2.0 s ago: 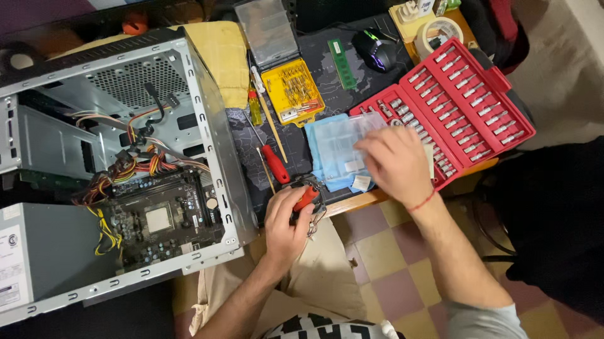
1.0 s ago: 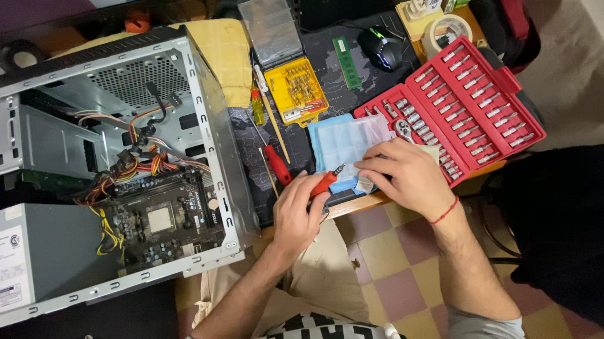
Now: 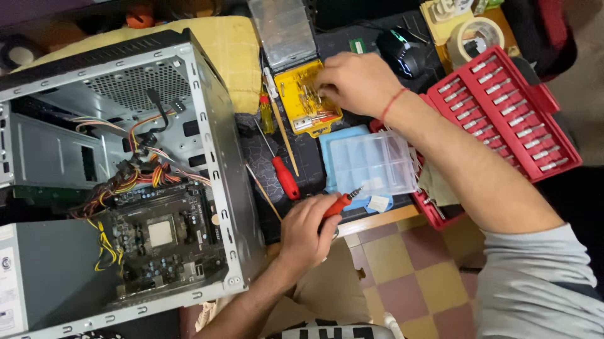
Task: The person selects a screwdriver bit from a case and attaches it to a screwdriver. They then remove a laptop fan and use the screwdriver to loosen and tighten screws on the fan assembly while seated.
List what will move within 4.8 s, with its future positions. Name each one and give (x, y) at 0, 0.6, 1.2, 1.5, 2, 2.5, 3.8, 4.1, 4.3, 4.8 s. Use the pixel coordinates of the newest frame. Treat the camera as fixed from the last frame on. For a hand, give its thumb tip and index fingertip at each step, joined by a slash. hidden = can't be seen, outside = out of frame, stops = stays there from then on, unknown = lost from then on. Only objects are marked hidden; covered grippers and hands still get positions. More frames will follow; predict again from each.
right hand: (324, 86)/(318, 87) (300, 90)/(296, 85) (296, 77)/(294, 80) (313, 105)/(304, 90) (324, 171)/(325, 157) (331, 177)/(333, 178) (302, 87)/(309, 86) (301, 90)/(305, 86) (293, 94)/(296, 90) (291, 96)/(292, 99)

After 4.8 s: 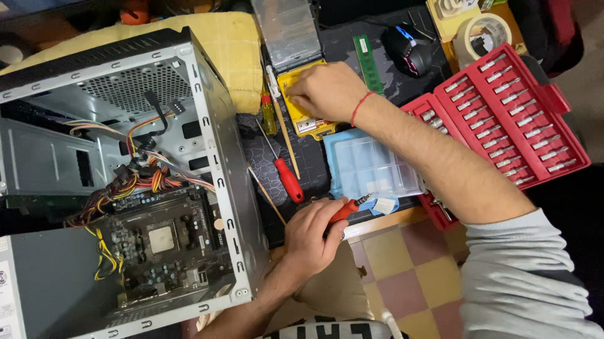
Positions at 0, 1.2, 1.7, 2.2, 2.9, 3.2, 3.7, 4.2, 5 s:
right hand: (293, 96)/(294, 98) (292, 96)/(301, 100) (325, 117)/(313, 120) (322, 134)/(311, 151) (292, 96)/(294, 99) (316, 53)/(312, 52) (327, 126)/(326, 125) (328, 122)/(326, 126) (338, 73)/(324, 68)

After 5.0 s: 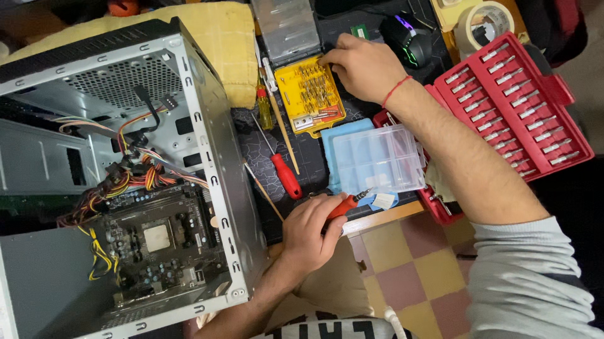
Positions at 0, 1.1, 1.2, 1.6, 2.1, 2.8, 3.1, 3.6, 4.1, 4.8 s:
right hand: (336, 65)/(322, 60) (325, 61)/(322, 62) (325, 62)/(322, 62) (318, 69)/(300, 65) (316, 56)/(304, 58) (321, 78)/(306, 76) (309, 82)/(304, 77) (311, 80)/(313, 78) (311, 86)/(313, 96) (303, 82)/(310, 87)

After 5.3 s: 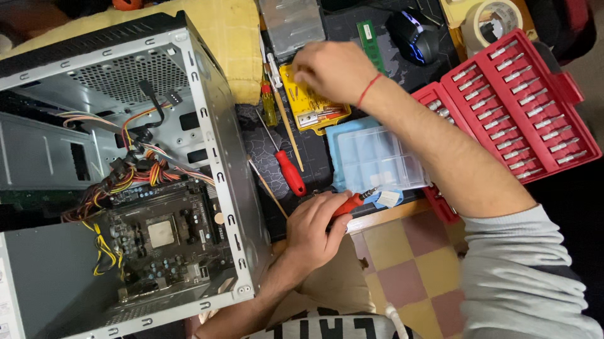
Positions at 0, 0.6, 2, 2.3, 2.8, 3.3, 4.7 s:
small metal screwdriver bit: (376, 189) (374, 190) (375, 190) (374, 190) (373, 190) (374, 187) (364, 183)
right hand: (291, 73)/(296, 77) (314, 90)/(314, 90) (313, 116)/(316, 105) (313, 111)/(312, 107) (306, 97)/(314, 92) (321, 75)/(325, 71) (379, 183)/(368, 152)

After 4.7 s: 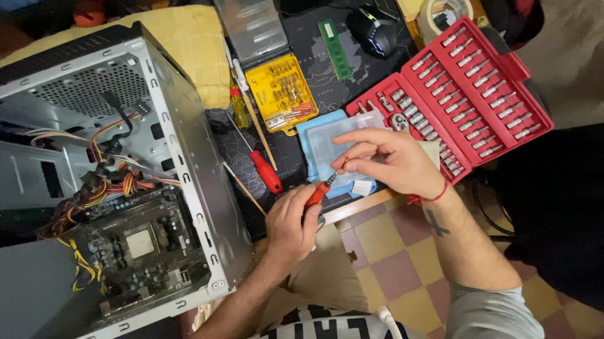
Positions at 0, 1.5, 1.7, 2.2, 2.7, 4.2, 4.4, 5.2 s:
right hand: (346, 170)/(333, 142) (331, 175)/(328, 172) (334, 172)/(333, 166) (278, 108)/(277, 108) (269, 104)/(271, 105) (337, 174)/(333, 175) (339, 177)/(336, 178) (334, 171)/(317, 152)

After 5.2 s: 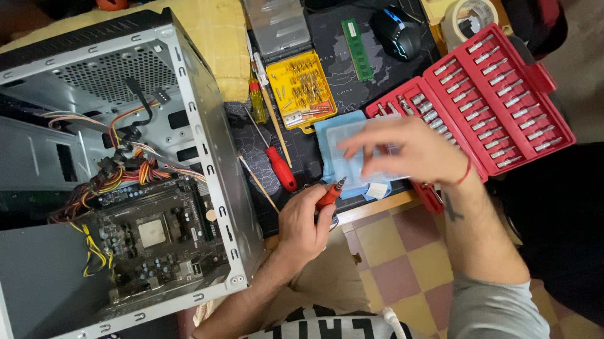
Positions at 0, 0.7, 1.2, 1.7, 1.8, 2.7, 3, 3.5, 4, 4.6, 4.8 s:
right hand: (357, 173)/(340, 153) (323, 86)/(321, 88) (317, 87)/(314, 86) (310, 82)/(318, 85) (310, 79)/(318, 82) (312, 75)/(313, 79) (310, 90)/(314, 92) (311, 76)/(299, 74) (301, 77)/(302, 75) (309, 77)/(305, 73) (302, 78)/(301, 74)

